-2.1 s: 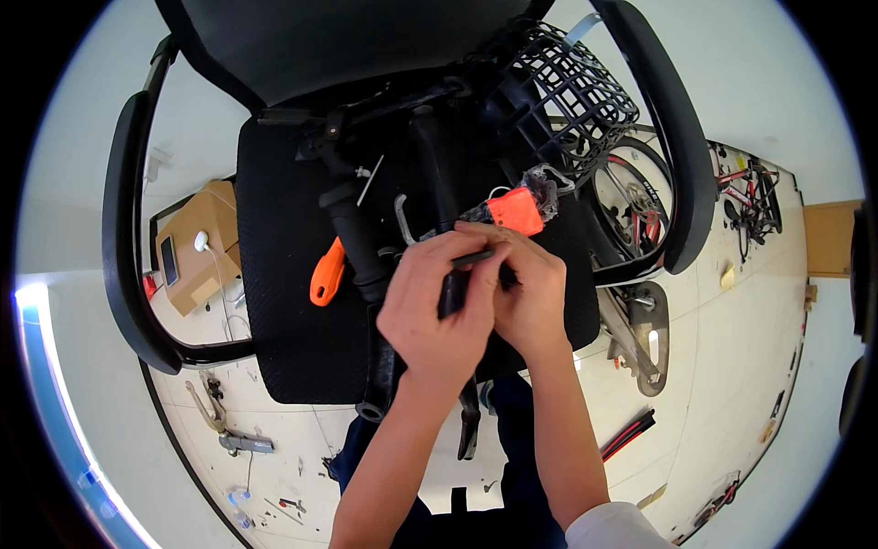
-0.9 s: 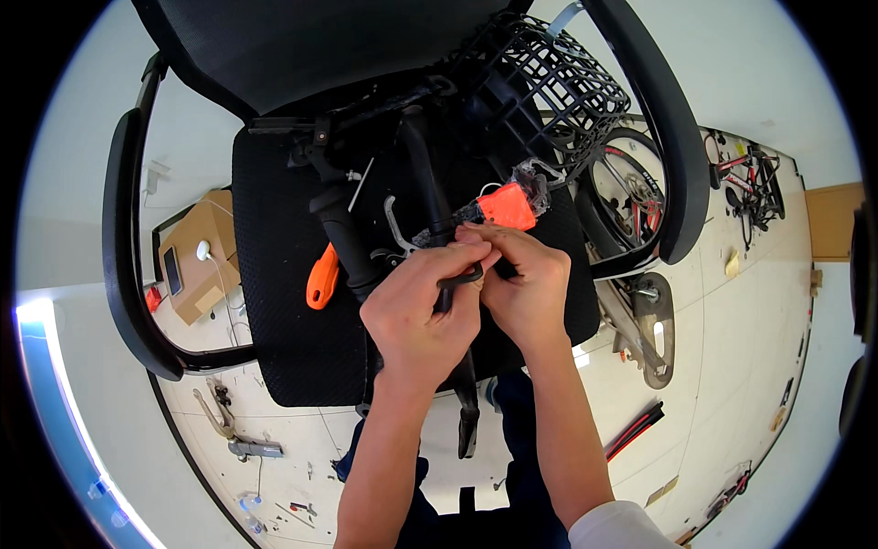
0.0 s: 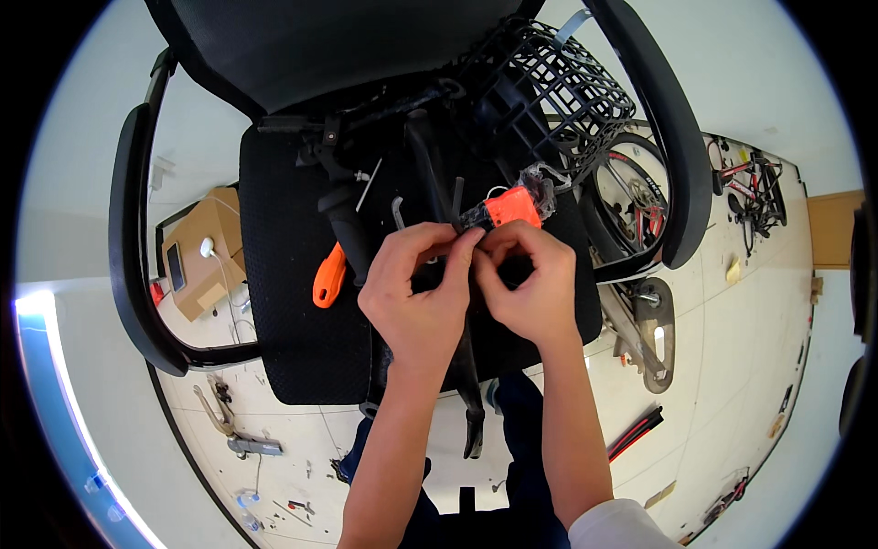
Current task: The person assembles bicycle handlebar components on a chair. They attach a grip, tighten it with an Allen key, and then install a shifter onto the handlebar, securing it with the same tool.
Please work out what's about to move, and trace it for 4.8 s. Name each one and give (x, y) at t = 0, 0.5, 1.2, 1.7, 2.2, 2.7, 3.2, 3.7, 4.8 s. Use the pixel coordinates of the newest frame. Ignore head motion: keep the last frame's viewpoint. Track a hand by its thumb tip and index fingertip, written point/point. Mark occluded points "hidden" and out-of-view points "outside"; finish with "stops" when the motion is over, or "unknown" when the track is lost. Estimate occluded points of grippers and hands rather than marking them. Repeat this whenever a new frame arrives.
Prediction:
black L-shaped Allen key: (457, 209) (487, 228) (490, 242) (481, 258) (459, 250) (445, 262) (463, 279) (523, 241) (546, 236)
black handlebar with ergonomic grips: (446, 281) (452, 283) (450, 283) (467, 283) (464, 291) (460, 303) (450, 292) (454, 272) (468, 298)
left hand: (469, 236)/(452, 234) (456, 253)/(457, 235) (462, 253)/(467, 224) (465, 268)/(471, 239) (448, 234)/(417, 198) (449, 273)/(432, 245) (445, 263)/(455, 222) (462, 256)/(464, 236) (480, 307)/(470, 300)
right hand: (481, 252)/(493, 248) (479, 264)/(468, 217) (487, 250)/(491, 219) (499, 272)/(503, 242) (477, 266)/(475, 231) (471, 248)/(467, 233) (458, 266)/(466, 240) (484, 252)/(499, 239) (507, 250)/(513, 248)

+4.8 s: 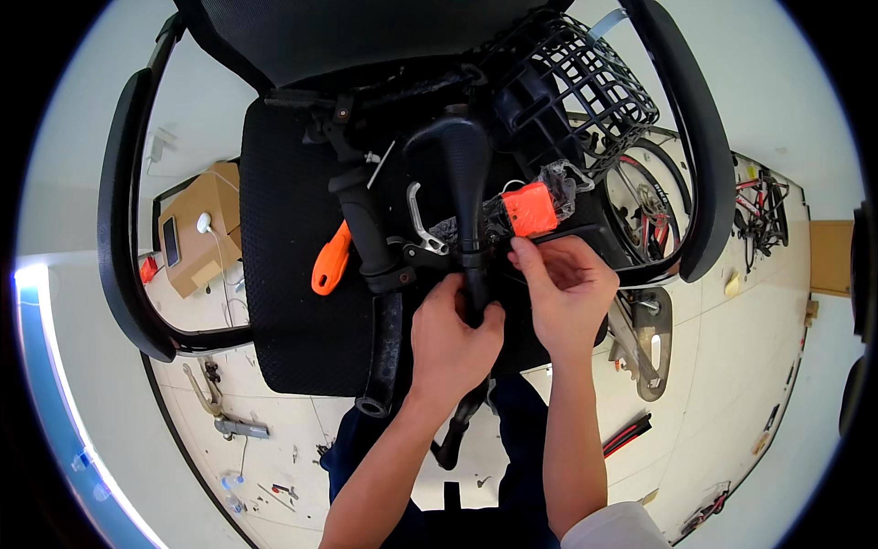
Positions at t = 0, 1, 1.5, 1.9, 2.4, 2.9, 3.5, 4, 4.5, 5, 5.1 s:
black L-shaped Allen key: (562, 235) (566, 272) (580, 276) (576, 272) (575, 284) (583, 281) (577, 284) (602, 276) (583, 268) (570, 272) (572, 274)
left hand: (486, 302)/(476, 294) (503, 281)/(482, 278) (502, 278)/(482, 275) (504, 283)/(480, 273) (505, 280)/(483, 275) (505, 281)/(486, 280) stops
right hand: (521, 246)/(528, 244) (524, 264)/(526, 258) (526, 257)/(534, 251) (524, 264)/(528, 263) (528, 271)/(531, 261) (524, 258)/(537, 272) (548, 283)/(541, 251) (559, 259)/(573, 251) (525, 261)/(534, 257) (524, 262)/(532, 251) (527, 260)/(538, 250)

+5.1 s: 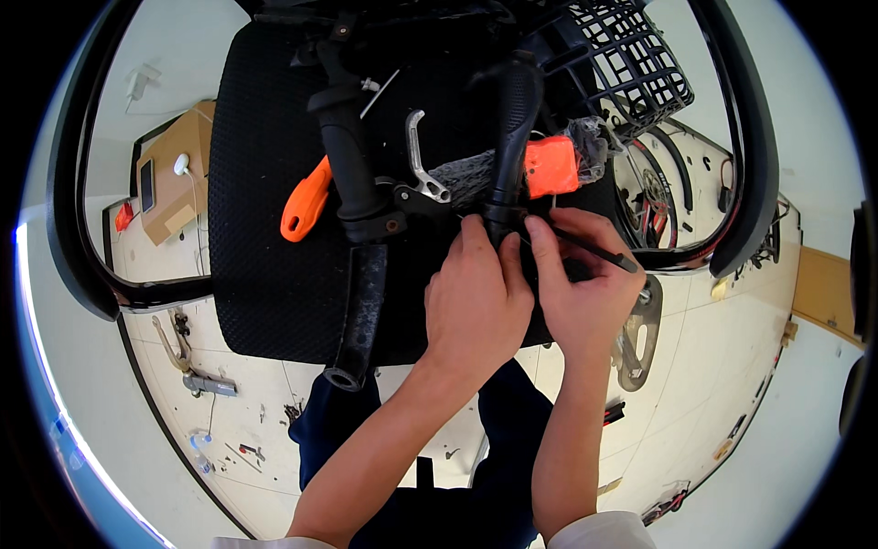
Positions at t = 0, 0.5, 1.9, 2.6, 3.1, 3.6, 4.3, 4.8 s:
black L-shaped Allen key: (590, 248) (602, 246) (599, 254) (605, 242) (614, 263) (617, 271) (618, 249) (623, 254)
left hand: (512, 239)/(489, 245) (511, 242)/(492, 246) (514, 241)/(493, 246) (515, 242)/(495, 244) (522, 237)/(506, 232) stops
right hand: (541, 224)/(554, 215) (541, 230)/(551, 219) (538, 231)/(552, 226) (549, 234)/(560, 221) (563, 235)/(567, 221) (556, 228)/(561, 232) (564, 224)/(570, 224) (575, 225)/(579, 223)

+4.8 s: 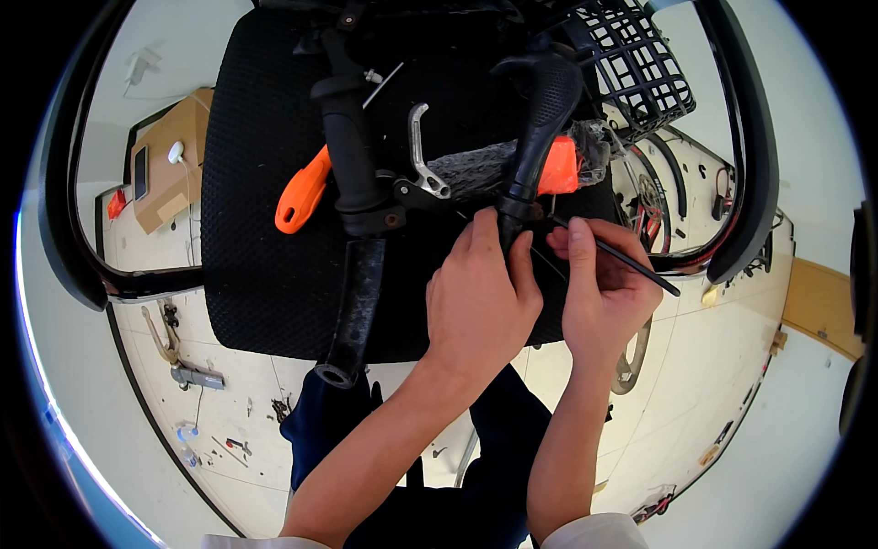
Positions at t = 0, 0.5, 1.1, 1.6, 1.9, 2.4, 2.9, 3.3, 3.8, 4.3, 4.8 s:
black L-shaped Allen key: (621, 257) (619, 258) (615, 269) (623, 271) (612, 215) (568, 238) (584, 237) (624, 228) (592, 228) (584, 231) (562, 237)
black handlebar with ergonomic grips: (503, 251) (503, 252) (506, 253) (505, 252) (504, 251) (505, 252) (506, 251) (502, 251) (498, 249) (491, 254) (492, 267)
small rusty bolt: hidden hidden hidden (540, 211) (540, 211) (542, 212) (547, 217) (559, 215) (546, 214) (543, 220) hidden
left hand: (519, 241)/(504, 234) (519, 240)/(504, 239) (521, 242)/(506, 236) (522, 239)/(504, 237) (521, 240)/(503, 236) (519, 243)/(503, 237) (519, 241)/(502, 237) (521, 237)/(499, 236) (515, 236)/(500, 239) (524, 240)/(509, 217) (528, 248)/(527, 236)
right hand: (574, 226)/(578, 224) (561, 224)/(565, 223) (560, 235)/(566, 225) (577, 234)/(573, 219) (569, 224)/(564, 213) (547, 235)/(552, 213) (561, 234)/(565, 213) (570, 231)/(580, 220) (553, 229)/(563, 216) (549, 233)/(560, 221) (540, 242)/(556, 242)

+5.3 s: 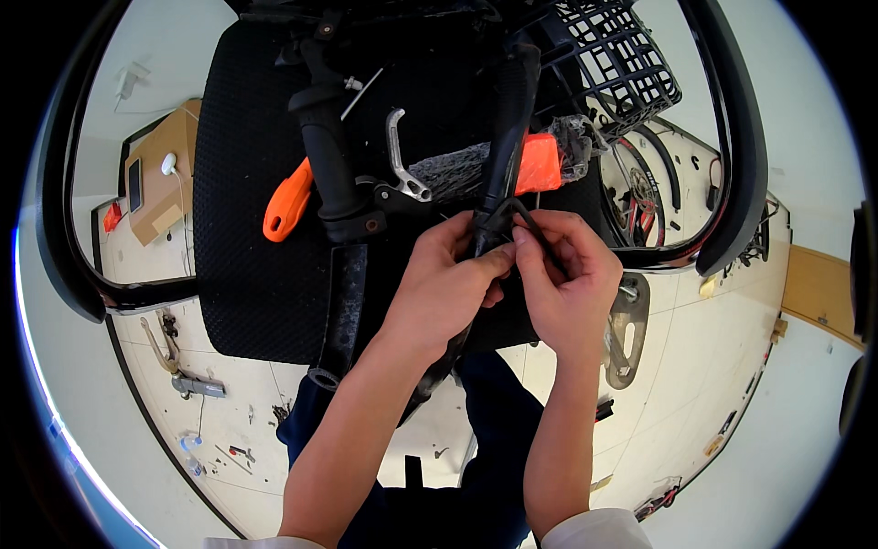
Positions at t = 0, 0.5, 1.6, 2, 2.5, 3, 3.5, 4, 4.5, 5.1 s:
black L-shaped Allen key: (538, 235) (574, 216) (582, 228) (574, 225) (563, 221) (551, 218) (520, 228) (525, 227) (532, 225) (515, 246)
black handlebar with ergonomic grips: (476, 265) (482, 264) (450, 269) (441, 275) (457, 263) (439, 270) (440, 277) stops
left hand: (516, 251)/(516, 238) (505, 230)/(511, 245) (427, 189)/(455, 268) (421, 200)/(446, 262) (473, 234)/(479, 219) (406, 255)/(464, 245) (420, 252)/(459, 253) (417, 251)/(469, 251) (422, 250)/(480, 223) (425, 260)/(474, 251)
right hand: (521, 236)/(526, 221) (553, 225)/(558, 220) (600, 215)/(578, 211) (546, 216)/(544, 221) (494, 221)/(504, 210) (493, 254)/(501, 233) (490, 256)/(486, 244) (487, 256)/(484, 247) (499, 245)/(488, 241) (499, 277)/(494, 267)

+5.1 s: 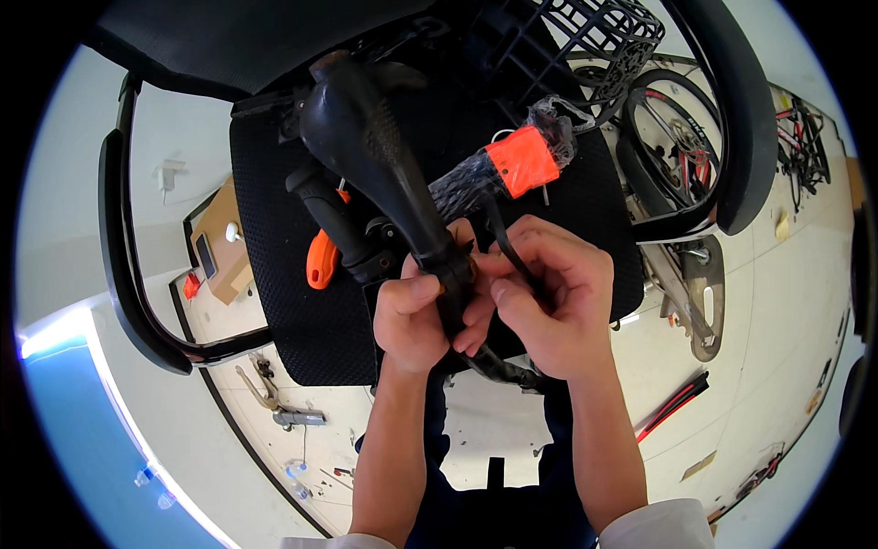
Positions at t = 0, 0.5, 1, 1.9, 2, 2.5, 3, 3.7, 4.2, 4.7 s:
black L-shaped Allen key: (512, 253) (459, 275) (542, 197) (586, 224) (588, 227) (586, 256) (595, 252) (574, 254) (486, 304) (368, 284)
black handlebar with ergonomic grips: (451, 292) (436, 285) (463, 266) (488, 271) (488, 272) (495, 270) (498, 268) (498, 265) (481, 265) (475, 266)
left hand: (420, 287)/(484, 263) (387, 248)/(445, 237) (427, 229)/(483, 217) (478, 214)/(495, 230) (479, 214)/(495, 231) (500, 225)/(501, 230) (512, 239)/(506, 230) (512, 241)/(515, 225) (481, 272)/(500, 218) (409, 227)/(495, 214)
right hand: (503, 285)/(492, 278) (468, 297)/(466, 279) (526, 221)/(505, 224) (567, 217)/(551, 213) (561, 221)/(548, 216) (536, 243)/(534, 231) (529, 233)/(541, 233) (521, 239)/(520, 223) (494, 260)/(499, 244) (516, 255)/(526, 231)

